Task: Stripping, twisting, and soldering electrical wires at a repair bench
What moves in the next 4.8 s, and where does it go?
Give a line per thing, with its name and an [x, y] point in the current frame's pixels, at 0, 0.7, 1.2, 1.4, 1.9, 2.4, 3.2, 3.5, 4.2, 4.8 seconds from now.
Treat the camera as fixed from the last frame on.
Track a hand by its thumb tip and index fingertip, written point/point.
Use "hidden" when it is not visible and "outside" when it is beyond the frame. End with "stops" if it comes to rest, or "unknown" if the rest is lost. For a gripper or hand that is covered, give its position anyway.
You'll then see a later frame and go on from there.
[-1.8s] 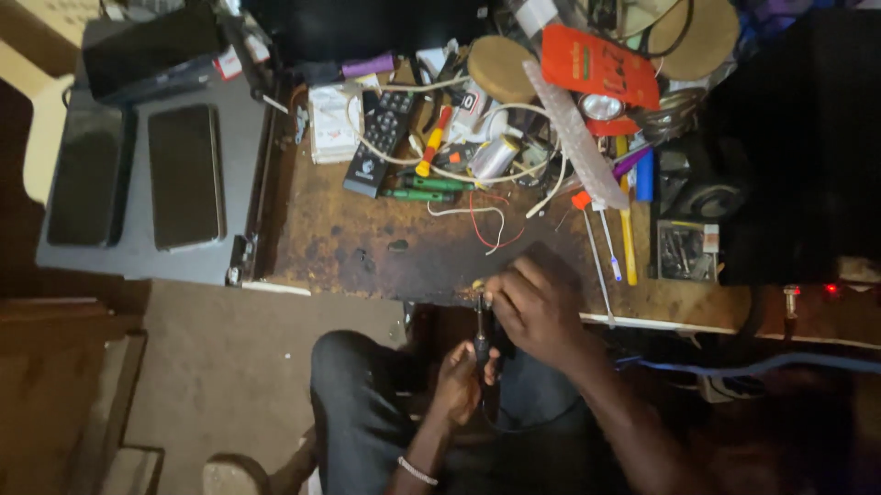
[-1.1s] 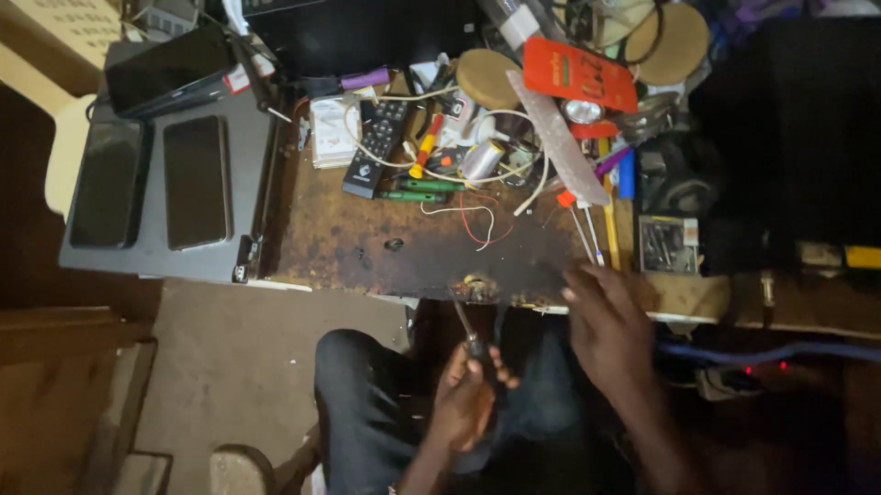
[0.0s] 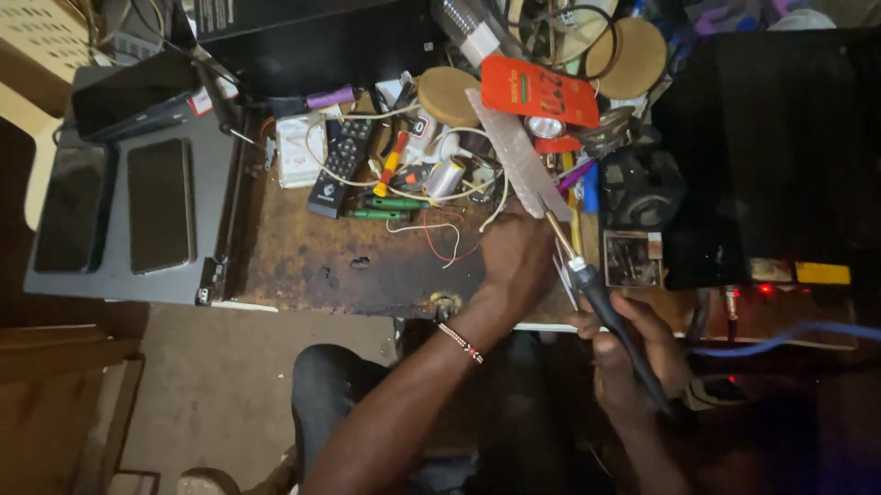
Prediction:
black-handled soldering iron: [588, 281] [548, 318] [560, 289] [557, 293] [546, 306] [540, 310] [452, 271] [460, 263] [463, 265] [499, 295]
thin red wire: [435, 249] [435, 249] [435, 249] [435, 249] [413, 249] [404, 227] [402, 227] [402, 229] [401, 236] [427, 243]
thin white wire: [438, 226] [438, 226] [438, 226] [438, 226] [408, 235] [398, 232] [395, 225] stops
left hand: [539, 229]/[536, 230] [426, 340]/[417, 327] [468, 285]/[468, 274] [458, 287]/[459, 276] [454, 285]/[463, 269] [416, 286]/[422, 283] [416, 276]/[414, 280] [419, 280]/[421, 276] [408, 291]/[416, 297] [406, 300]/[410, 295]
right hand: [602, 337]/[618, 296] [569, 336]/[569, 315] [564, 306]/[578, 290] [560, 310]/[573, 294] [552, 324]/[565, 304] [553, 332]/[558, 309] [429, 306]/[433, 285] [432, 285]/[433, 274] [450, 291]/[444, 279] [494, 327]/[513, 294]

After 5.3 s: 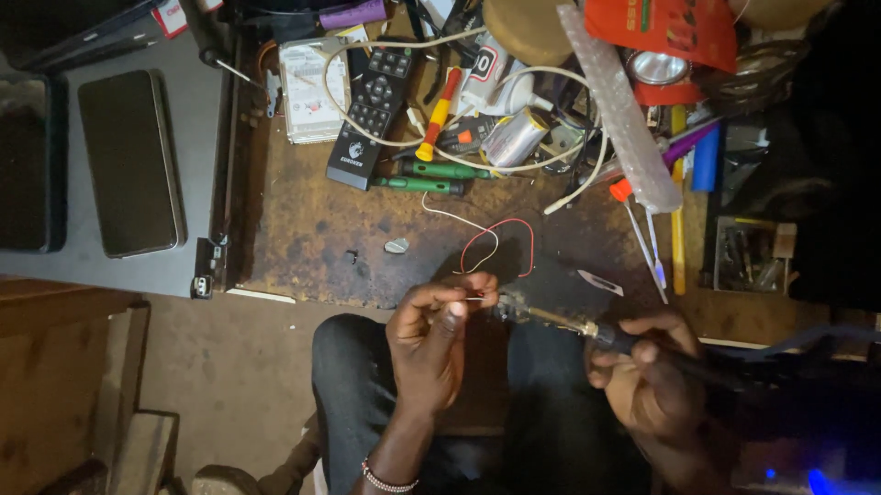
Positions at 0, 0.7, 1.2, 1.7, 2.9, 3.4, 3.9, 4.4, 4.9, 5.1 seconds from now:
black-handled soldering iron: [610, 337] [593, 331] [598, 330] [595, 331] [594, 330] [594, 331] [601, 329] stops
right hand: [641, 350]/[630, 332] [628, 337]/[608, 322] [632, 336]/[614, 322] [632, 334]/[610, 321] [632, 335]/[608, 321] [630, 336]/[609, 321] [639, 337]/[617, 322] stops

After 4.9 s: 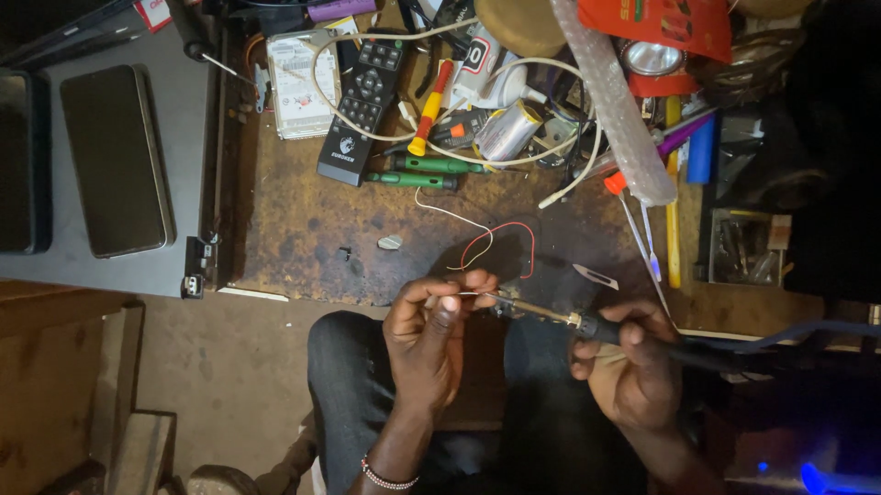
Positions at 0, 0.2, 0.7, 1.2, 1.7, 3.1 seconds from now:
black-handled soldering iron: [595, 326] [597, 325] [614, 322] [613, 321] [563, 298] [496, 347]
thin red wire: [489, 230] [487, 232] [481, 236] [479, 235] [440, 245] [276, 216]
short piece of solder wire: [471, 293] [469, 294] [488, 309] [487, 306] [426, 299] hidden
left hand: [452, 300]/[456, 293] [453, 300]/[456, 294] [477, 319]/[480, 311] [476, 313]/[479, 308] [414, 302]/[417, 294] [256, 282]/[259, 288]
right hand: [632, 332]/[608, 317] [635, 333]/[612, 319] [652, 333]/[632, 315] [651, 334]/[634, 313] [581, 334]/[580, 297] [497, 405]/[503, 351]

